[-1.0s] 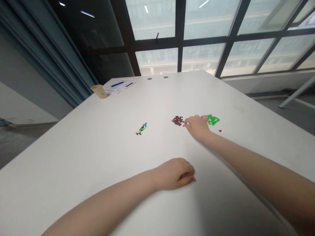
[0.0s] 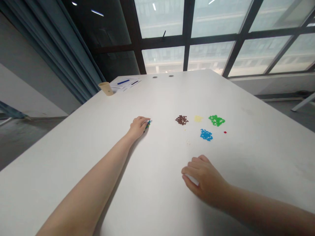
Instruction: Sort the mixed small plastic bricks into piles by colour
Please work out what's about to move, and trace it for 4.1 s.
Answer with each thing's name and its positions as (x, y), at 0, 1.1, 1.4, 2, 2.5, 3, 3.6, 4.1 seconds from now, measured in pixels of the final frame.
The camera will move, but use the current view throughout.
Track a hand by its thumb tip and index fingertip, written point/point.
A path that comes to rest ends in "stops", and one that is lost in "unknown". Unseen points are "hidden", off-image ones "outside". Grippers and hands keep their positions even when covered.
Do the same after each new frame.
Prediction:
small blue brick: (151, 121) (157, 120) (185, 142) (189, 148) (193, 157) (204, 135) (213, 135) hidden
left hand: (146, 122)/(150, 120) (156, 121)/(156, 121) (184, 144)/(182, 143) (186, 150)/(187, 148) (191, 158)/(191, 157) (189, 155)/(188, 154) (192, 171)/(193, 174) (155, 125)/(158, 123)
right hand: (187, 177)/(188, 181) (189, 178)/(188, 182) (189, 178)/(188, 182) (194, 162)/(191, 162) (196, 158)/(196, 159) (207, 134)/(207, 135) (216, 134)/(215, 136) (209, 136)/(206, 136)

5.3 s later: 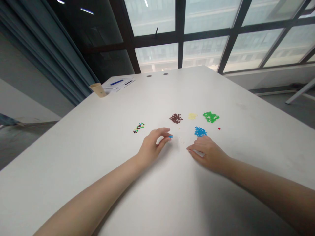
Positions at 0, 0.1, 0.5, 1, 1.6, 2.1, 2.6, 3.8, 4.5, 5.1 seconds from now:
flat blue brick: (171, 136) (175, 142) (178, 151) (184, 161) (188, 157) (203, 127) (208, 134) hidden hidden hidden
left hand: (168, 139)/(169, 131) (173, 146)/(173, 139) (173, 153)/(179, 151) (177, 164)/(179, 168) (180, 168)/(173, 165) (178, 170)/(169, 170) (179, 169)/(168, 170) (138, 125)/(141, 124) (165, 133)/(165, 133) (178, 147)/(178, 150)
right hand: (191, 151)/(188, 153) (191, 151)/(188, 153) (191, 153)/(188, 154) (189, 162)/(187, 160) (194, 159)/(191, 159) (205, 131)/(206, 132) (211, 134)/(212, 136) (197, 147)/(197, 152) (189, 165)/(193, 169) (189, 169)/(191, 171)

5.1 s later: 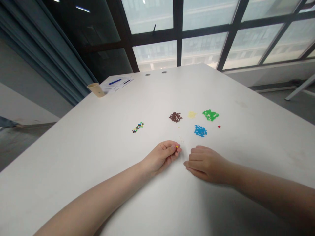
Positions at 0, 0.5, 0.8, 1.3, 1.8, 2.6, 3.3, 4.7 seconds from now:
tiny yellow brick: (177, 147) (181, 152) (186, 159) (186, 155) (180, 127) stops
left hand: (178, 147)/(178, 149) (182, 151)/(183, 157) (187, 157)/(185, 167) (185, 152)/(188, 166) (185, 152)/(191, 166) (151, 125)/(155, 123) (141, 124)/(141, 124) (176, 148)/(178, 144)
right hand: (189, 168)/(191, 170) (191, 161)/(189, 159) (191, 163)/(188, 159) (189, 153)/(188, 154) (181, 126)/(182, 127) (181, 166)/(182, 171) (178, 188)/(183, 191) (186, 164)/(182, 163)

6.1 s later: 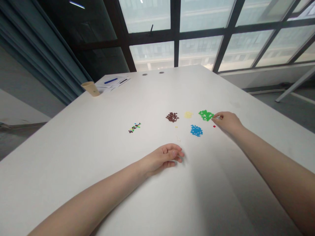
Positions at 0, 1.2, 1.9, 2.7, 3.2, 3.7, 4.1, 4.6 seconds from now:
small blue brick: hidden hidden (169, 139) (174, 149) (179, 153) (182, 146) (203, 135) hidden
right hand: (214, 119)/(214, 119) (178, 183)/(187, 187) (178, 183)/(187, 187) (182, 157)/(181, 157) (183, 154)/(181, 154) (187, 145)/(185, 146) (205, 134)/(205, 136) (200, 149)/(200, 153)

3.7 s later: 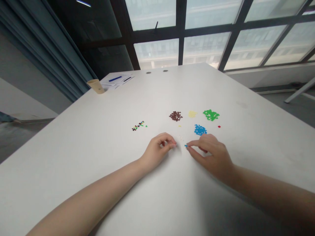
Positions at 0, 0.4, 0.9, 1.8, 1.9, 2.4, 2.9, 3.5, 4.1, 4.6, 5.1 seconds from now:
small blue brick: (186, 146) (207, 135) hidden hidden hidden hidden hidden hidden hidden hidden hidden
rectangular brown brick: hidden hidden hidden hidden hidden (143, 119) (175, 139) (176, 143) (176, 143) (184, 156) (186, 150)
left hand: (175, 144)/(175, 146) (172, 141)/(172, 143) (150, 121)/(151, 121) (138, 124)/(141, 124) (139, 124)/(141, 124) (142, 121)/(143, 120) (174, 140)/(176, 139) (175, 141)/(175, 144) (175, 142)/(176, 143) (183, 156)/(186, 153) (189, 164)/(190, 168)
right hand: (191, 144)/(189, 146) (209, 133)/(209, 136) (204, 149)/(204, 153) (197, 165)/(199, 171) (197, 165)/(199, 171) (197, 165)/(199, 170) (197, 165)/(198, 170) (196, 165)/(197, 169) (190, 156)/(190, 156) (188, 158)/(182, 155) (189, 152)/(186, 151)

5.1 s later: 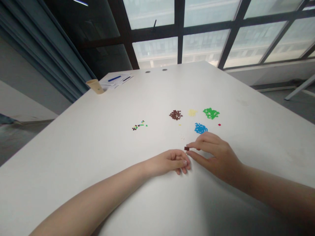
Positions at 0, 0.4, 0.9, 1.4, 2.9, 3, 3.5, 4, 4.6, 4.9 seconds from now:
rectangular brown brick: (187, 149) (189, 126) (182, 116) hidden hidden hidden hidden hidden hidden hidden
small brown brick: hidden hidden hidden hidden (173, 137) (175, 140) (176, 141) (181, 149) (183, 152) (183, 151)
left hand: (190, 163)/(191, 167) (191, 168)/(194, 172) (190, 169)/(193, 173) (157, 125)/(160, 128) (173, 139)/(175, 143) (172, 139)/(175, 143) (175, 142)/(178, 146) (181, 149)/(181, 156) (182, 150)/(181, 158) (182, 149)/(182, 158)
right hand: (190, 151)/(187, 150) (190, 126)/(189, 128) (182, 117)/(184, 119) (180, 134)/(186, 140) (179, 169)/(186, 173) (179, 169)/(186, 173) (179, 169)/(186, 173) (188, 155)/(183, 146) (189, 153)/(184, 152) (189, 152)/(184, 151)

